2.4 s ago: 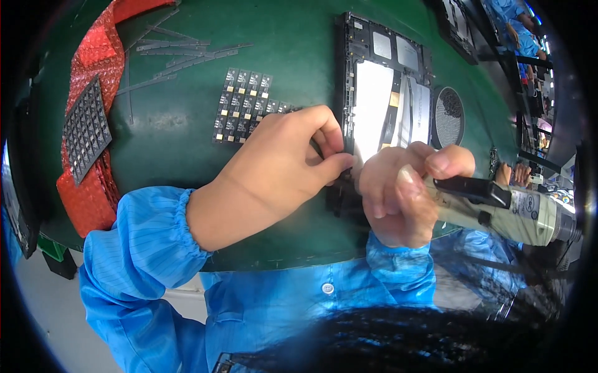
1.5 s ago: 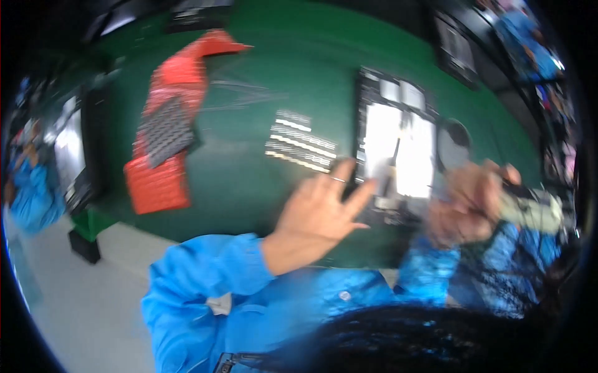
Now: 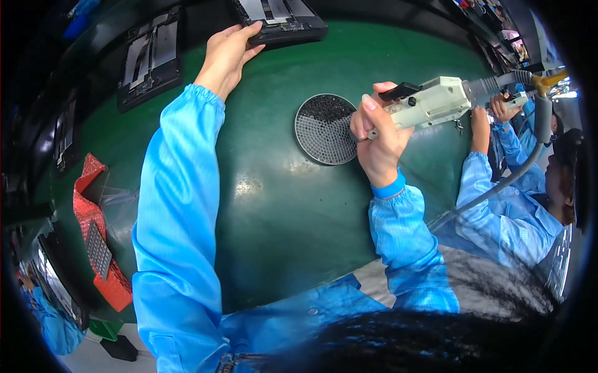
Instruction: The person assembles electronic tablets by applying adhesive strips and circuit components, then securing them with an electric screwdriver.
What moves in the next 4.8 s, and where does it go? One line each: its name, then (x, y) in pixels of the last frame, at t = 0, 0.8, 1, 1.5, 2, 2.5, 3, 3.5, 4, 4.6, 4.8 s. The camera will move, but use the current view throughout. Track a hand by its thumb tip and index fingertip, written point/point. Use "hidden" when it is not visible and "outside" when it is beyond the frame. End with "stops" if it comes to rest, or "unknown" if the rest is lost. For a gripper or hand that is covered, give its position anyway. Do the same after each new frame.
electric screwdriver: (425, 104) (411, 94) (429, 106) (376, 166) (290, 184) (261, 205) (243, 204) (239, 201) (399, 147) (434, 110) (432, 108)
open tablet chassis: (278, 19) (249, 174) (255, 175) (255, 175) (255, 175) (252, 175) (244, 168) (244, 165) (251, 180) (256, 172) (255, 173)
small circuit board: hidden hidden hidden hidden (225, 223) (230, 227) (232, 229) (231, 231) stops
left hand: (258, 23)/(257, 25) (231, 263)/(211, 227) (183, 235)/(165, 196) (167, 206)/(161, 193) (221, 232)/(221, 219) (225, 232)/(220, 216) (228, 233)/(217, 218) (231, 231)/(221, 216) (225, 233)/(211, 215) (223, 235)/(210, 218) (222, 237)/(209, 220)
right hand: (368, 100)/(376, 84) (350, 95)/(363, 86) (385, 103)/(387, 63) (296, 172)/(286, 108) (217, 179)/(201, 157) (208, 191)/(198, 167) (199, 203)/(195, 177) (193, 209)/(191, 186) (279, 159)/(291, 120) (374, 99)/(385, 85) (372, 100)/(382, 89)

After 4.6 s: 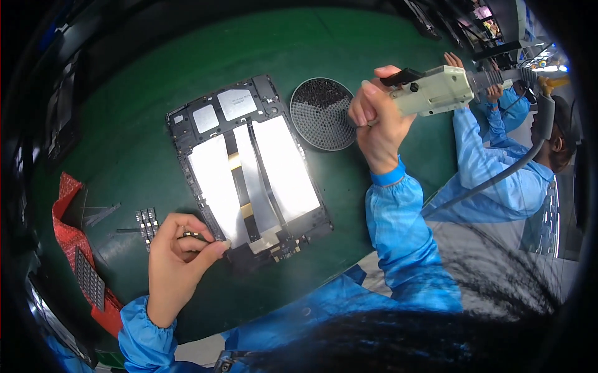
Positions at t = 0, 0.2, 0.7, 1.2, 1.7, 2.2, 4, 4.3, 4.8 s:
electric screwdriver: (430, 93) (428, 92) (429, 169) (256, 286) (249, 276) (262, 306) (258, 305) (250, 289) (234, 287)
open tablet chassis: (248, 173) (247, 174) (233, 191) (216, 193) (211, 195) (196, 208) (196, 208) (200, 202) (202, 197)
left hand: (220, 246)/(203, 230) (220, 248)/(203, 232) (227, 238)/(213, 227) (222, 239)/(212, 225) (222, 238)/(213, 225) (226, 257)/(216, 242) (230, 262)/(218, 244) (210, 232)/(198, 214) (219, 238)/(201, 212)
right hand: (368, 85)/(377, 70) (367, 86)/(376, 74) (361, 163)/(374, 112) (217, 250)/(204, 233) (215, 246)/(203, 225) (238, 265)/(232, 250) (239, 273)/(229, 251) (229, 258)/(218, 246) (217, 254)/(211, 240)

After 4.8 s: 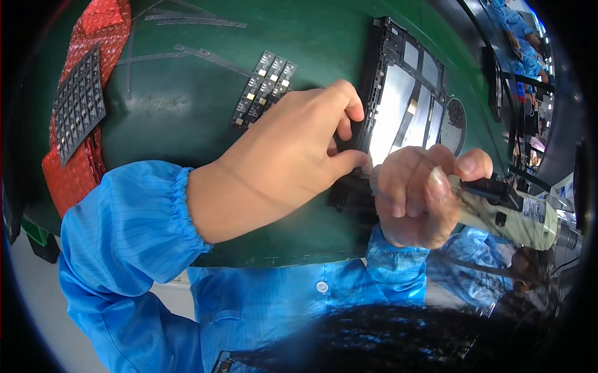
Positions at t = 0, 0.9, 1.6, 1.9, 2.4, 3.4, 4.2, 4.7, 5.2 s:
electric screwdriver: (503, 213) (526, 215) (499, 178) (507, 181) (503, 191) (509, 191) (513, 189) stops
open tablet chassis: (404, 110) (425, 133) (465, 56) outside outside stops
open tablet chassis: hidden (531, 101) (531, 101) (531, 101) (531, 101) (491, 76) (400, 126) stops
panel of small circuit boards: (263, 89) (263, 89) (263, 89) (263, 89) (263, 89) (263, 89) (285, 108) (285, 73) (285, 73)
small circuit board: hidden hidden hidden hidden hidden hidden hidden (340, 107) (357, 161)
left hand: (347, 154)/(353, 116) (359, 199)/(370, 129) (412, 49)/(399, 33) outside (471, 87)/(479, 61) (450, 93)/(420, 51) (278, 99)/(280, 58) (330, 110)/(333, 95) (346, 161)/(351, 143)
right hand: (433, 176)/(464, 164) (493, 184)/(511, 168) (478, 151)/(482, 144) (484, 156)/(487, 146) (491, 157)/(497, 155) (493, 154)/(494, 148) (502, 158)/(505, 153) stops

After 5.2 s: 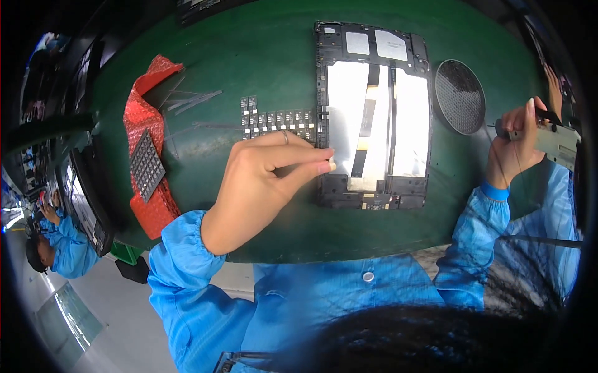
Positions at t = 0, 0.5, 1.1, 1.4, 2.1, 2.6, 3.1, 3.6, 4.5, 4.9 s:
electric screwdriver: (553, 142) (553, 144) (544, 125) (538, 120) (459, 155) (431, 146) (430, 144) (406, 145) (552, 133) (550, 129)
open tablet chassis: (374, 117) (367, 113) (369, 111) (363, 111) (369, 102) (365, 97) (369, 95) (373, 93) (370, 112) (370, 111)
small circuit board: (332, 164) (318, 163) (316, 166) (312, 167) (331, 159) (334, 159) hidden hidden hidden hidden
left hand: (320, 167)/(322, 151) (313, 163)/(300, 134) (309, 166)/(300, 134) (306, 165)/(295, 133) (323, 166)/(309, 129) (323, 165)/(312, 131) unknown
right hand: (529, 103)/(531, 95) (524, 111)/(532, 100) (506, 93)/(512, 82) (496, 89)/(505, 86) (351, 128)/(377, 94) (343, 122)/(362, 94) (337, 126)/(361, 104) (307, 126)/(330, 110) (512, 97)/(521, 90) (511, 92)/(520, 84)

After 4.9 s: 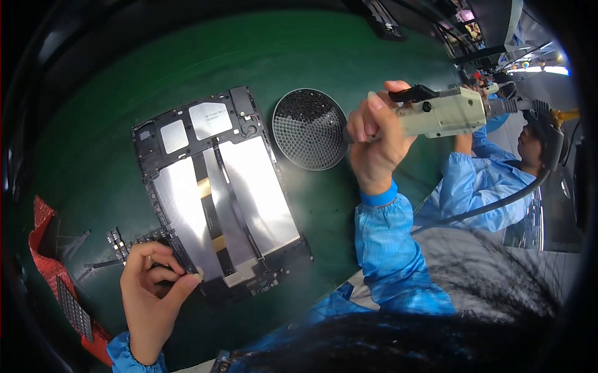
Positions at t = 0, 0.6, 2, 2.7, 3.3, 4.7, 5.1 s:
electric screwdriver: (441, 113) (422, 107) (257, 324) (243, 248) (424, 106) (416, 137) (422, 159)
open tablet chassis: (221, 196) (208, 206) (137, 279) outside (110, 294) hidden hidden
left hand: (195, 278)/(169, 252) (192, 284)/(166, 259) (195, 261)/(183, 245) (165, 279)/(161, 265) (210, 196)/(187, 156) unknown
right hand: (377, 97)/(388, 79) (350, 98)/(366, 85) (188, 275)/(195, 265) (171, 288)/(172, 279) (369, 111)/(361, 87) (354, 142)/(350, 111) (339, 174)/(349, 142)

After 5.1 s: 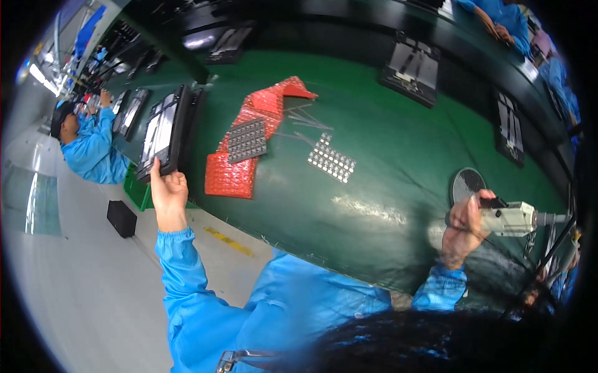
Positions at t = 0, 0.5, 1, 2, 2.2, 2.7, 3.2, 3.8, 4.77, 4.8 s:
electric screwdriver: (505, 218) (523, 226) (530, 233) (523, 231) (521, 229) (520, 230) (517, 225) (515, 226) (534, 234) (534, 237)
open tablet chassis: (163, 131) (391, 163) (412, 181) stops
panel of small circuit boards: (331, 159) (331, 159) (331, 159) (337, 173) (334, 172) (339, 168) (345, 165) hidden hidden hidden
small circuit board: hidden hidden hidden hidden (335, 154) (376, 195) (376, 193) (382, 190) (366, 194) (364, 195)
left hand: (157, 160)/(162, 162) (384, 231)/(382, 220) (368, 239)/(373, 230) (330, 156)/(330, 148) (331, 154)/(331, 147) (372, 191)/(380, 182) (364, 185)/(373, 180) (375, 187)/(382, 182) (363, 192)/(364, 172) (361, 192)/(362, 171)
right hand: (471, 200)/(481, 192) (500, 205)/(508, 193) (506, 211)/(513, 199) (506, 208)/(511, 194) (506, 209)/(512, 193) (504, 208)/(510, 193) (501, 210)/(507, 195) (504, 209)/(509, 192) (517, 215)/(527, 205) (515, 215)/(526, 206)

